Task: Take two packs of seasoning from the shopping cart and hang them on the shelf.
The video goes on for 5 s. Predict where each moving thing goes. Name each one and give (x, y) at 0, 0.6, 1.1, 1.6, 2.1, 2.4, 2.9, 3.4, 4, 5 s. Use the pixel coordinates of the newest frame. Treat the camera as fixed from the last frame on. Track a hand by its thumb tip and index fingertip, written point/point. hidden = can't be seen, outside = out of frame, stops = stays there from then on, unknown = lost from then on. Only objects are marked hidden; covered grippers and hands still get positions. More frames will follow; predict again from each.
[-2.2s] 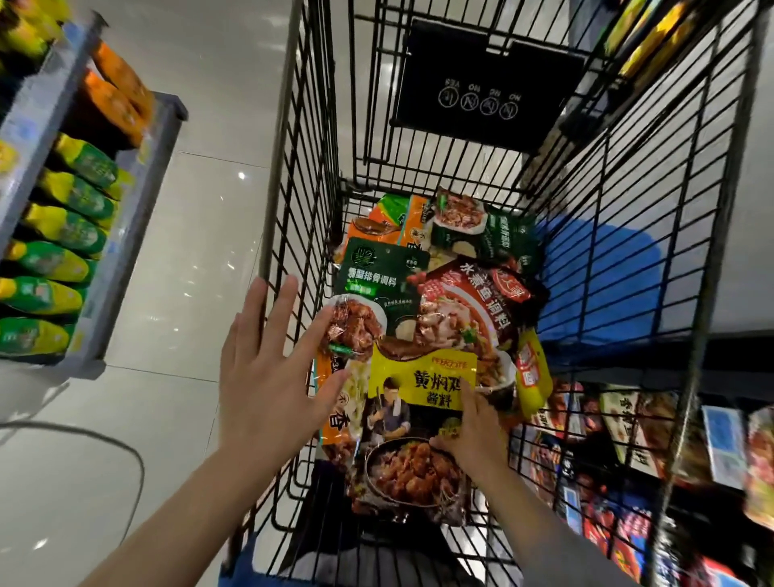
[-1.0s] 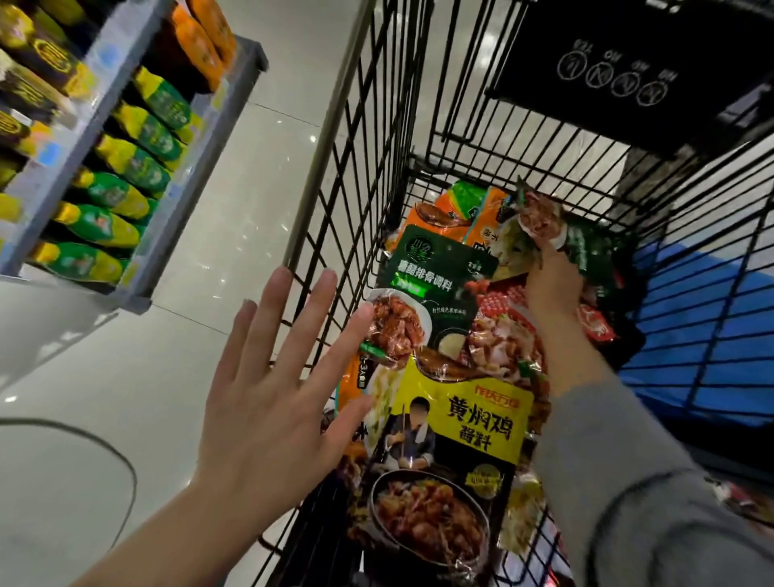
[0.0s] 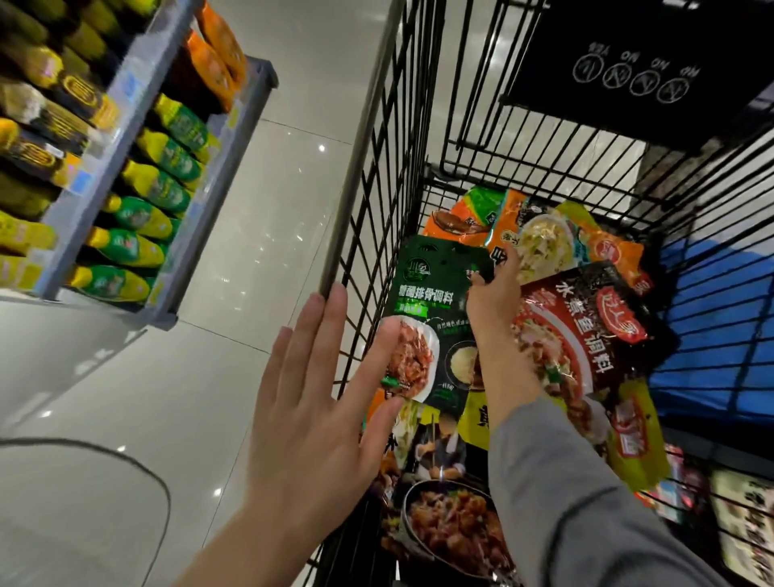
dark green sweet-and-sour rib seasoning packet: (435, 324) (454, 342) hidden hidden outside outside outside outside outside hidden
yellow and black braised chicken sauce packet: (450, 496) (450, 496) (450, 496) (450, 496) (450, 496) (450, 496) (478, 483) (518, 562) outside hidden
left hand: (391, 390)/(384, 316) (392, 392)/(387, 314) (408, 431)/(402, 380) (387, 417)/(384, 407) (370, 399)/(366, 392) (373, 404)/(369, 396) (372, 406)/(368, 398) (369, 408)/(370, 401) (355, 424)/(387, 421) unknown
right hand: (477, 275)/(502, 248) (473, 300)/(468, 290) (551, 434)/(558, 452) (524, 412)/(519, 401) (517, 404)/(519, 371) (521, 396)/(514, 365) (522, 393)/(519, 386) (586, 510)/(580, 499) outside unknown

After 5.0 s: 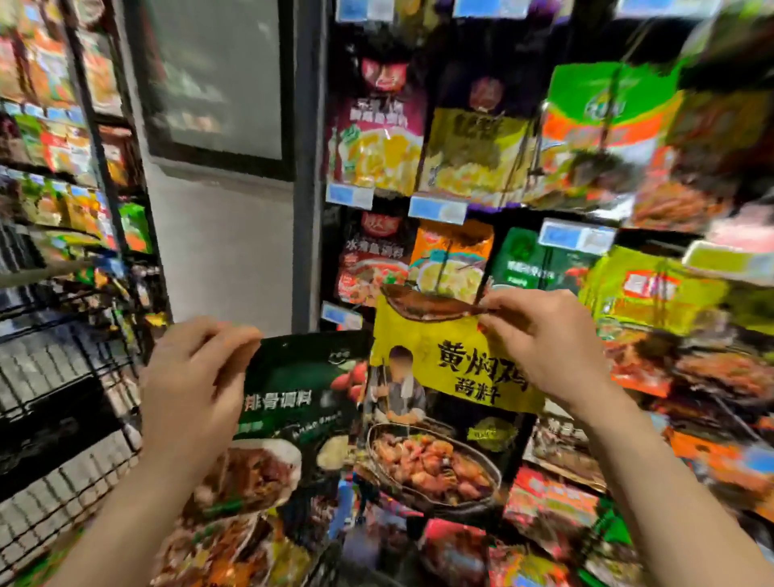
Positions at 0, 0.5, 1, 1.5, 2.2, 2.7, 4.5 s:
dark green sweet-and-sour rib seasoning packet: (284, 424) (666, 354) outside (696, 392) (707, 409) (767, 415) (760, 409)
yellow and black braised chicken sauce packet: (445, 405) outside outside outside outside outside outside
left hand: (244, 346)/(253, 334) (651, 256)/(640, 248) outside (692, 315)/(695, 311) (706, 341)/(708, 339) (754, 341)/(756, 337) (743, 339)/(751, 328)
right hand: (479, 316)/(473, 305) outside outside outside outside outside outside

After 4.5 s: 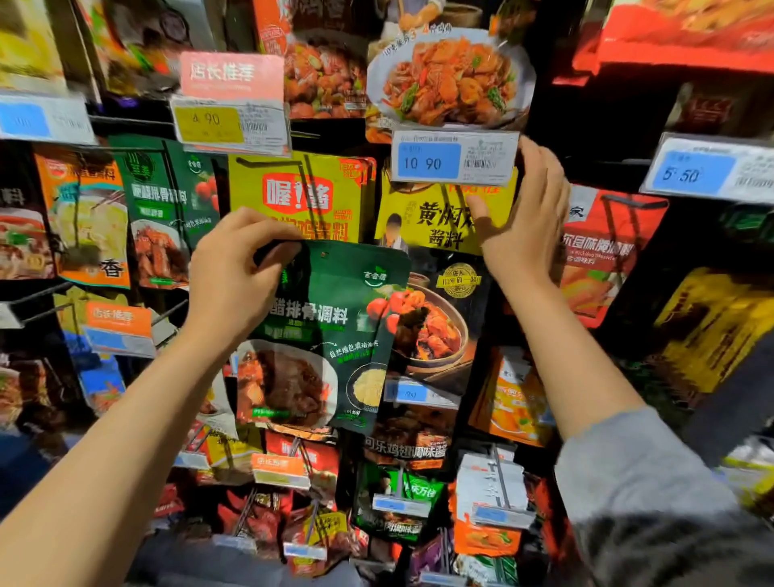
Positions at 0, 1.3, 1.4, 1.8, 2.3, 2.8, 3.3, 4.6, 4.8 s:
dark green sweet-and-sour rib seasoning packet: (321, 336) (304, 321) (278, 312) (69, 293) outside (59, 256) (63, 232) (146, 207) (136, 206)
yellow and black braised chicken sauce packet: (441, 266) (428, 250) stops
left hand: (286, 244)/(297, 226) (266, 251)/(282, 230) (254, 244)/(274, 226) (80, 215)/(96, 205) outside (25, 180)/outside outside (152, 261)/(155, 192) (142, 265)/(149, 205)
right hand: (478, 200)/(524, 150) (380, 230)/(373, 210) (327, 240)/(332, 211) (177, 218)/(174, 206) (74, 202)/(62, 190) (134, 177)/(129, 160) (115, 145)/(109, 128) (184, 261)/(174, 215) (172, 265)/(169, 213)

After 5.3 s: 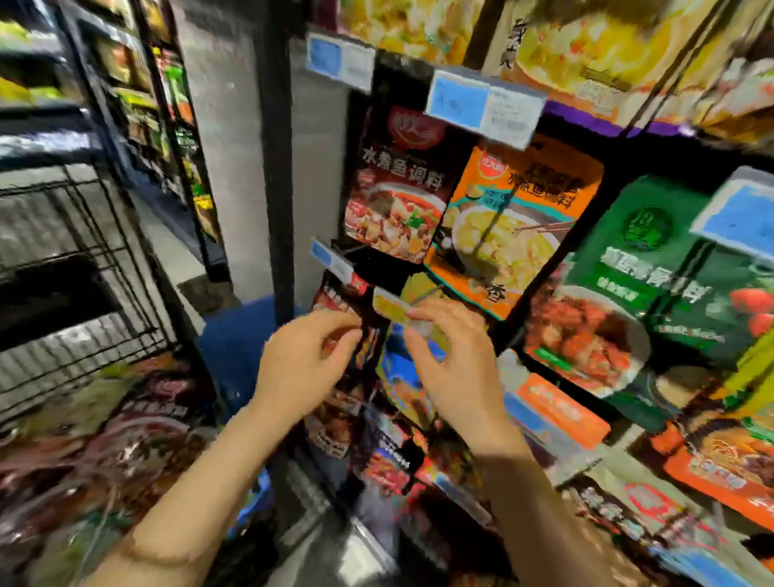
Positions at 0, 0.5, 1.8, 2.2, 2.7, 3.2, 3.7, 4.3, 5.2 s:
dark red boiled fish seasoning packet: (151, 418) (151, 418) (116, 415) (82, 447) (24, 531) outside stops
orange and teal fish seasoning packet: hidden (94, 395) (94, 395) (94, 395) (94, 395) (89, 393) (59, 457) (78, 482) (66, 487)
left hand: (358, 331)/(360, 326) outside outside outside outside outside outside stops
right hand: (406, 328)/(404, 315) (47, 528)/(71, 514) (109, 471)/(109, 441) (120, 505)/(79, 499) (58, 511)/(61, 495) (80, 429)/(61, 416) (102, 498)/(105, 501) (78, 584)/(80, 525) (149, 573)/(123, 557)

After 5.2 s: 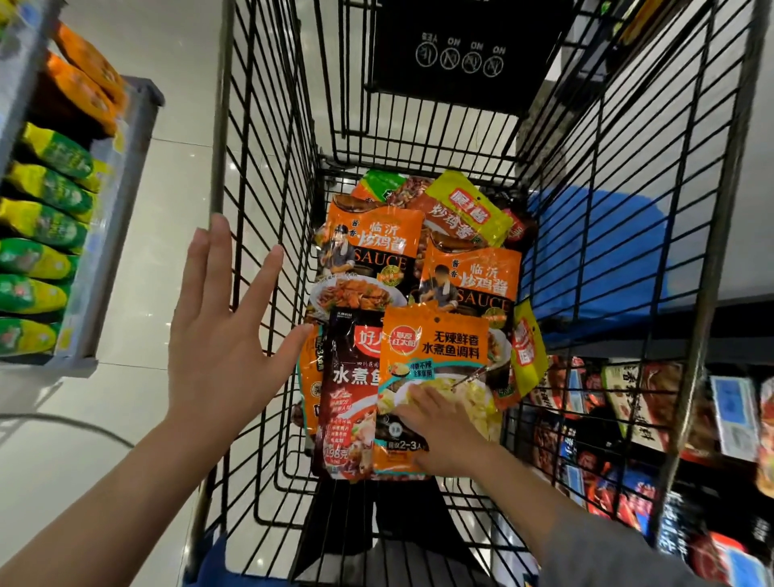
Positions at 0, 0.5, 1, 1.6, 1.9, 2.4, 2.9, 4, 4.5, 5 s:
dark red boiled fish seasoning packet: (353, 397) (353, 397) (353, 397) (336, 396) (337, 404) hidden hidden (337, 455) (340, 438) (357, 401)
orange and teal fish seasoning packet: (435, 390) (432, 374) (426, 382) (401, 400) (412, 405) (408, 485) (417, 449) (385, 432) stops
orange and teal fish seasoning packet: (310, 385) (310, 385) (310, 385) (310, 385) (310, 385) (310, 385) (375, 354) (525, 434) (439, 422) (457, 433)
left hand: (306, 314)/(272, 243) (305, 313)/(271, 245) (304, 314)/(270, 244) (305, 317)/(273, 247) (303, 318)/(275, 251) (402, 444)/(390, 416) (359, 416)/(365, 409) (349, 383)/(368, 352) (340, 384)/(374, 376) (362, 326)/(381, 318)
right hand: (409, 453)/(394, 406) (449, 294)/(490, 260) (423, 305)/(426, 300) (390, 328)/(385, 327) (412, 338)/(403, 340) (419, 438)/(414, 425) (440, 364)/(443, 343) (660, 431)/(642, 426) (460, 380)/(449, 344) (497, 377)/(494, 381)

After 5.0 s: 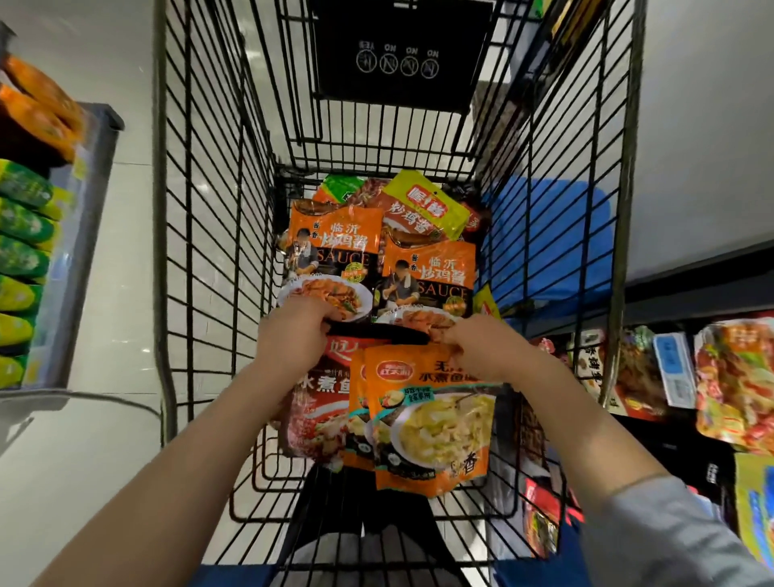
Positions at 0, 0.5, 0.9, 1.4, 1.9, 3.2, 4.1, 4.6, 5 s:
dark red boiled fish seasoning packet: (327, 393) (332, 413) (339, 434) (338, 378) (323, 358) (323, 358) (320, 341) (336, 305) (319, 299)
orange and teal fish seasoning packet: (359, 411) (366, 427) (365, 443) (369, 416) (366, 396) stops
orange and teal fish seasoning packet: (429, 418) (435, 441) (431, 450) (428, 429) (433, 394) stops
orange and black chicken SAUCE packet: (426, 284) (426, 284) (426, 284) (426, 284) (425, 273) (349, 233) (354, 217) stops
left hand: (322, 317)/(341, 309) (325, 378)/(341, 380) (347, 411)/(365, 410) (337, 333)/(342, 323) (247, 237)/(224, 168) (276, 244)/(244, 200) (276, 244)/(244, 203) stops
right hand: (453, 353)/(452, 358) (459, 394)/(453, 391) (461, 420)/(434, 412) (465, 386)/(462, 397) (402, 265)/(414, 245) (331, 212)/(336, 209) (349, 260)/(351, 264) (368, 253)/(369, 226) (343, 240)/(347, 237)

